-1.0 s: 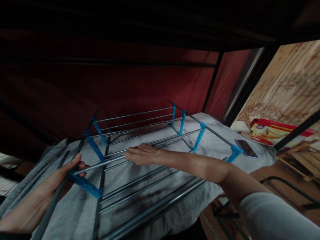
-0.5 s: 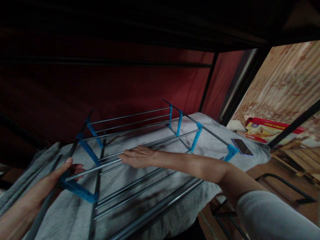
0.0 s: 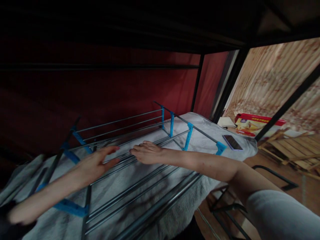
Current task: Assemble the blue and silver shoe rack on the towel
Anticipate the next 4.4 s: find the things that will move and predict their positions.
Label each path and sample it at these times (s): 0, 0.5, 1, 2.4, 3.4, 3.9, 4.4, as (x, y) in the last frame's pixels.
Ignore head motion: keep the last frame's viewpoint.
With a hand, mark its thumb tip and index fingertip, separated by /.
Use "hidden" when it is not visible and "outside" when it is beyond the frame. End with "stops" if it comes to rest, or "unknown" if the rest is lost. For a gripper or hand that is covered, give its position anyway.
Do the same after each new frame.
blue and silver shoe rack: (139, 165) (141, 158) (142, 155) (141, 157) (138, 163) (142, 165) (138, 168)
left hand: (126, 158)/(126, 150) (147, 153)/(150, 152) (173, 139)/(175, 138) (178, 135)/(179, 137) (179, 137)/(179, 138) (172, 142)/(172, 142) (173, 141)/(172, 142)
right hand: (136, 156)/(133, 155) (186, 121)/(183, 119) (191, 130)/(188, 128) (188, 131)/(184, 129) (188, 132)/(185, 130) unknown

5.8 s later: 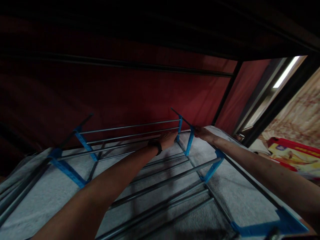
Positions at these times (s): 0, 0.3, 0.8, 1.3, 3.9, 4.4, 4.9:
blue and silver shoe rack: (150, 175) (150, 175) (150, 177) (150, 177) (141, 209) (140, 208) (135, 215)
left hand: (174, 140)/(180, 136) (176, 139)/(180, 137) (176, 139)/(179, 138) (176, 139)/(179, 137) (16, 200)/(27, 190) unknown

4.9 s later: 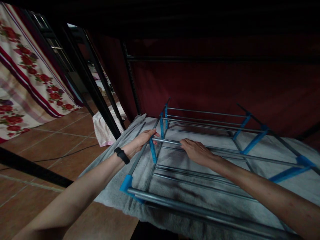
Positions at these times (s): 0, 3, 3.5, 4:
blue and silver shoe rack: (206, 159) (200, 152) stops

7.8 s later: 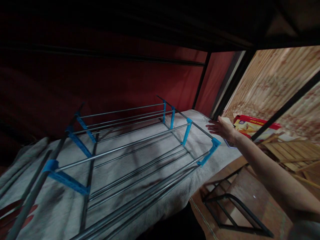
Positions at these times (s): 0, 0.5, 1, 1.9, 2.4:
right hand: (218, 117)/(207, 123) (224, 137)/(210, 140) (217, 135)/(205, 139) (215, 136)/(204, 140) (214, 136)/(204, 142)

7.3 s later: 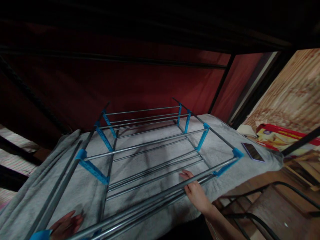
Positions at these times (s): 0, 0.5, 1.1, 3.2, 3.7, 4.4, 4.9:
bunch of silver metal rods: (156, 174) (156, 174) (159, 171) outside (44, 229) (66, 183) (65, 190)
right hand: (187, 184)/(179, 176) (177, 185)/(172, 176) (168, 175)/(160, 167) (135, 192)/(119, 194) (146, 183)/(135, 184) (160, 171)/(153, 168) (155, 154)/(151, 152)

